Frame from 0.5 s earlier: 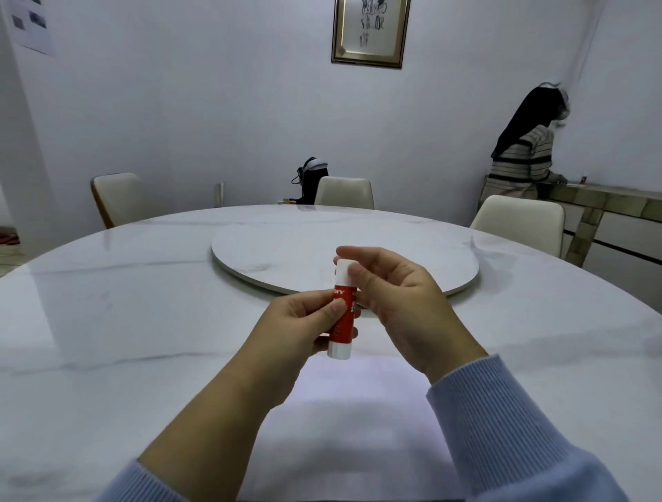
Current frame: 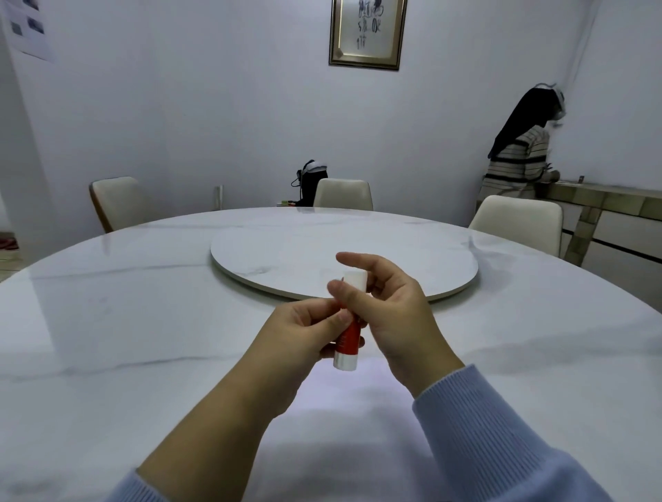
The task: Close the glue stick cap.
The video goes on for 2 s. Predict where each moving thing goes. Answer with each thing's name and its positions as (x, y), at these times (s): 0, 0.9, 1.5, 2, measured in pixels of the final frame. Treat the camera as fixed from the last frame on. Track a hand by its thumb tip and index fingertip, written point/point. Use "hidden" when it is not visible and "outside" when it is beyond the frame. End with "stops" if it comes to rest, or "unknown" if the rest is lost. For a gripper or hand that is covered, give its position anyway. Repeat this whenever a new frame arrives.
red and white glue stick: (350, 323) (342, 314) (342, 319) (330, 324)
left hand: (348, 309)/(364, 304) (338, 303)/(362, 301) (335, 302)/(366, 308) (327, 307)/(355, 312)
right hand: (332, 280)/(333, 255) (352, 271)/(341, 254) (347, 274)/(343, 266) (347, 264)/(344, 287)

